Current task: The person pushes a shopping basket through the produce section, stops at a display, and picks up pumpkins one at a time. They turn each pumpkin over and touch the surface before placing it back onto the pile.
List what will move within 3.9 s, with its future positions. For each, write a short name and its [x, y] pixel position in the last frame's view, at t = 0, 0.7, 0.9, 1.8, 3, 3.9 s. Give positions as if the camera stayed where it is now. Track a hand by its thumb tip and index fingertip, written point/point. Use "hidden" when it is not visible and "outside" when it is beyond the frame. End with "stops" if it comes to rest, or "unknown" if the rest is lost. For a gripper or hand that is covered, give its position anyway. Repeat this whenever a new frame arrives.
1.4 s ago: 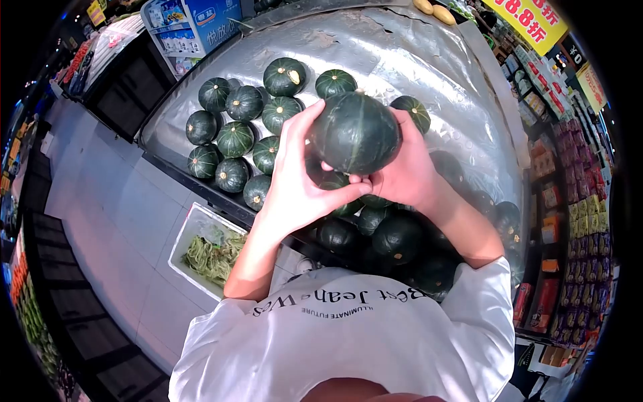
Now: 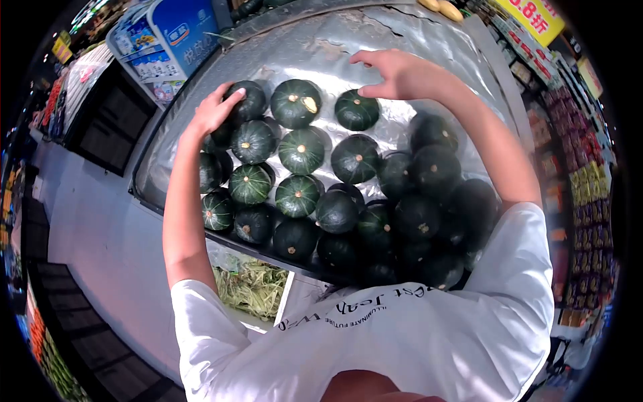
dark green pumpkin: [432, 134] [436, 133] [457, 128] [526, 159] [408, 220] [303, 121]
left hand: [241, 91]/[233, 85] [462, 156]/[449, 141] [458, 154]/[443, 140] [467, 159]/[446, 137] [368, 212]/[392, 184] [300, 128]/[272, 115]
right hand: [366, 92]/[353, 61] [426, 141]/[434, 115] [453, 129]/[456, 108] [550, 146]/[523, 136] [417, 261]/[419, 196] [315, 151]/[322, 95]

